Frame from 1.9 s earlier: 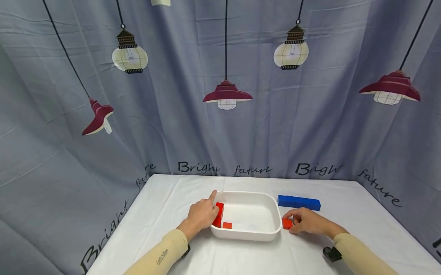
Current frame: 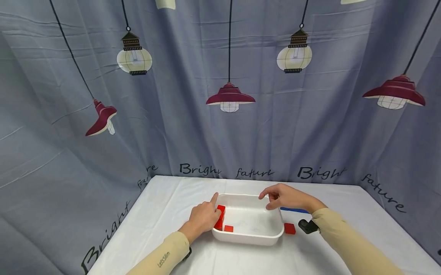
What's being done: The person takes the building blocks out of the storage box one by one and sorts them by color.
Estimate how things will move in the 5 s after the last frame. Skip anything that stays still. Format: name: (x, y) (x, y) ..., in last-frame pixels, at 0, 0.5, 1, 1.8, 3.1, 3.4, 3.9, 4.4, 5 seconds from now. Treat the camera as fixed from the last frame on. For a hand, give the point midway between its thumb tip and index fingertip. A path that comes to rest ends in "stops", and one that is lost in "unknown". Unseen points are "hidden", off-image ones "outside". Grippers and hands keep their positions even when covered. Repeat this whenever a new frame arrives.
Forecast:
right hand: (269, 204) (255, 206) (244, 212) (237, 221) (237, 224) (239, 223) stops

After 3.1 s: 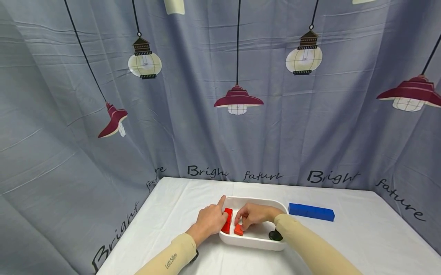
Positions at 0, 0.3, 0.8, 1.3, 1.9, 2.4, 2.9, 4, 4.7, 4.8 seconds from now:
flat red square block: (238, 230) (239, 229) (239, 229) (239, 228) (241, 228) (247, 223) (256, 218) (287, 214) (302, 218) (303, 219)
right hand: (245, 228) (246, 227) (246, 228) (247, 229) (249, 228) (255, 224) (263, 218) (293, 215) (308, 221) (308, 222)

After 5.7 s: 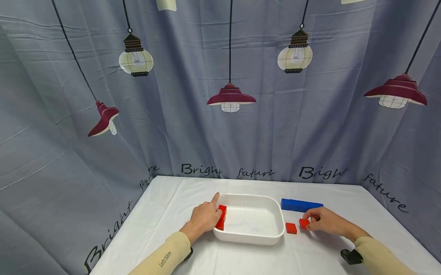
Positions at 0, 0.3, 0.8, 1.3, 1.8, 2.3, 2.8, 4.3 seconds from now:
right hand: (310, 225) (309, 228) (306, 230) (306, 230) (304, 228) (292, 213) (271, 204) (233, 206)

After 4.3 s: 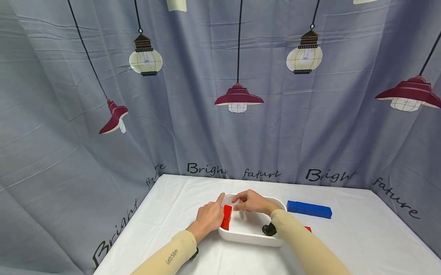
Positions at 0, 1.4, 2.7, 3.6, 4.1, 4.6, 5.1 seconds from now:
red cube block: (228, 209) (230, 213) (234, 215) (256, 209) (275, 207) (292, 208) (304, 213)
right hand: (238, 207) (238, 216) (242, 215) (264, 208) (281, 205) (298, 207) (312, 213)

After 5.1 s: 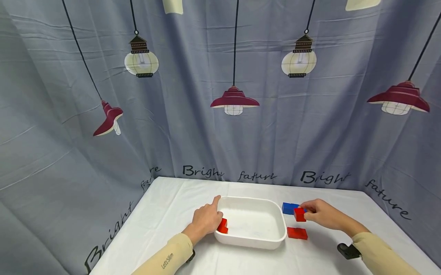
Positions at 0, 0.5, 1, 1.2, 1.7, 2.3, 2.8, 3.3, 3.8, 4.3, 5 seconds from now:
red cube block: (300, 215) (310, 223) (313, 231) stops
right hand: (307, 215) (317, 222) (320, 231) (320, 232) (318, 233) (315, 227) (302, 218) (288, 212) (270, 208) (255, 209) (237, 213)

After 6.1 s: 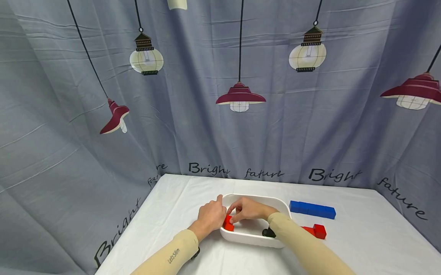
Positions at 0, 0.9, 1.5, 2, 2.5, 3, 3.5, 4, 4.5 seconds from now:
red cube block: (229, 219) (229, 218) (232, 218) (238, 217) (246, 213) (256, 212) (268, 211) (280, 210) (293, 211)
right hand: (234, 219) (236, 220) (240, 221) (245, 217) (252, 213) (263, 212) (275, 211) (286, 209) (300, 211)

